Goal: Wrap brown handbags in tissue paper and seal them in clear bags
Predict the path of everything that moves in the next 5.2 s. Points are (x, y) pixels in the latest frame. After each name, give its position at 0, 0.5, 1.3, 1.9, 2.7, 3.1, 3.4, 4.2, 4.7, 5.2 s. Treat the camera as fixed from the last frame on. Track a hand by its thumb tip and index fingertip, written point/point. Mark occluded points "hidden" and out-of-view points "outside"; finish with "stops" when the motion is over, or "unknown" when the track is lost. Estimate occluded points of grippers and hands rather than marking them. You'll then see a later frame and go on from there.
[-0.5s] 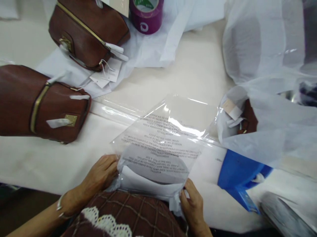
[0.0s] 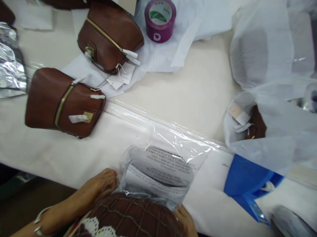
clear plastic bag with printed warning: (161, 165) (156, 177) outside (152, 216) outside outside outside hidden outside outside
tissue-wrapped handbag: (156, 175) (154, 182) outside (153, 225) outside outside outside outside outside outside
beige paper tag: hidden hidden outside (111, 208) outside (125, 210) (124, 217) outside (154, 233) (153, 227)
right hand: (169, 219)/(164, 204) outside/(160, 221) unknown

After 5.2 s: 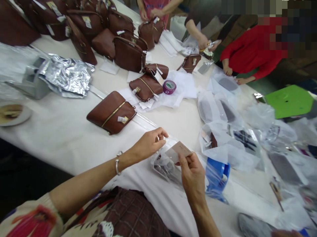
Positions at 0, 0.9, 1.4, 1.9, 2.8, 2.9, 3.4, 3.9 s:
clear plastic bag with printed warning: (173, 166) (170, 174) (172, 172) (173, 172) (182, 172) (184, 173) (180, 183) (172, 178)
tissue-wrapped handbag: (169, 171) (167, 180) (173, 177) (175, 175) (177, 175) (178, 176) (177, 187) (172, 181)
beige paper tag: (178, 152) (164, 151) hidden hidden hidden hidden hidden hidden
left hand: (165, 142)/(167, 139) (164, 137)/(168, 129) (167, 130)/(173, 125) (172, 133)/(175, 125) (169, 164)/(175, 151) (161, 158)/(164, 150) (176, 167)/(173, 167) (175, 167)/(174, 175)
right hand: (180, 153)/(179, 152) (169, 151)/(166, 144) unknown

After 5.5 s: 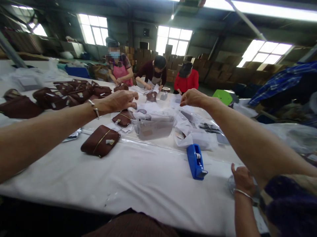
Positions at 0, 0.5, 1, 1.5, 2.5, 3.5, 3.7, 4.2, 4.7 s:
clear plastic bag with printed warning: (155, 120) (153, 131) (165, 150) (161, 152) (150, 158) (152, 167) (151, 165) (147, 165) (144, 164)
tissue-wrapped handbag: (155, 126) (153, 137) (165, 156) (160, 151) (148, 160) (149, 165) (150, 164) (146, 163) (144, 162)
left hand: (135, 104)/(136, 100) (130, 118)/(129, 120) (170, 162)/(165, 163) (172, 164)/(171, 164) (155, 154)/(162, 149) (115, 182)/(125, 163) (128, 171)/(131, 161) (123, 166)/(128, 155) (126, 164)/(129, 164)
right hand: (181, 106)/(181, 104) (177, 115)/(177, 113) (161, 123)/(163, 121) (175, 178)/(178, 152) (129, 188)/(145, 158) (192, 183)/(189, 163) (173, 170)/(173, 154) (174, 176)/(172, 164) (180, 172)/(178, 156)

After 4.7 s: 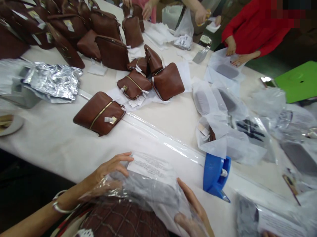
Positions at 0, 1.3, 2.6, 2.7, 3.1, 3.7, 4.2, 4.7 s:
clear plastic bag with printed warning: (148, 186) (169, 155) (156, 163) (157, 162) (156, 162) (156, 159) (155, 161) (156, 164)
tissue-wrapped handbag: (149, 183) (168, 157) (157, 162) (158, 162) (157, 162) (157, 158) (155, 160) (157, 162)
left hand: (121, 184)/(126, 179) (141, 135)/(147, 145) (135, 155)/(131, 157) (135, 155)/(134, 154) (128, 151)/(130, 148) (151, 184)/(161, 170) (151, 183)/(160, 170) (153, 177)/(161, 169)
right hand: (201, 223)/(203, 190) (209, 180)/(198, 171) (173, 175)/(173, 179) (173, 175)/(173, 178) (174, 175)/(173, 179) (178, 176)/(177, 180) (193, 193)/(193, 186) (196, 189)/(194, 182)

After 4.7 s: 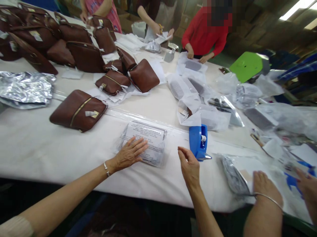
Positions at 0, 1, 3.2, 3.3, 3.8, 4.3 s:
clear plastic bag with printed warning: (144, 143) (146, 143) (128, 165) (130, 166) (132, 162) (130, 161)
tissue-wrapped handbag: (145, 143) (147, 143) (129, 162) (129, 162) (133, 165) (129, 169)
left hand: (143, 156)/(148, 146) (142, 147)/(145, 147) (116, 216)/(121, 215) (133, 181)/(139, 185) (152, 166)/(147, 168) (150, 178)/(150, 177)
right hand: (180, 151)/(178, 148) (160, 148)/(161, 153) (168, 161)/(167, 166) (169, 156)/(168, 161) (163, 162)/(163, 171) (161, 160)/(158, 171)

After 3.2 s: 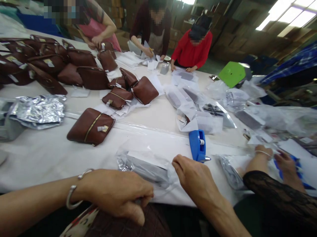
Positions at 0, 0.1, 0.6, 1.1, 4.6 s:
tissue-wrapped handbag: (146, 168) (146, 168) (146, 171) (143, 175) (139, 171)
left hand: (146, 205)/(149, 205) (152, 181)/(156, 185) (161, 171)/(157, 173) (161, 181)/(161, 181) (111, 146)/(115, 144)
right hand: (175, 164)/(175, 168) (176, 160)/(175, 164) (172, 165)/(173, 173) (170, 164)/(169, 173) (199, 186)/(195, 179)

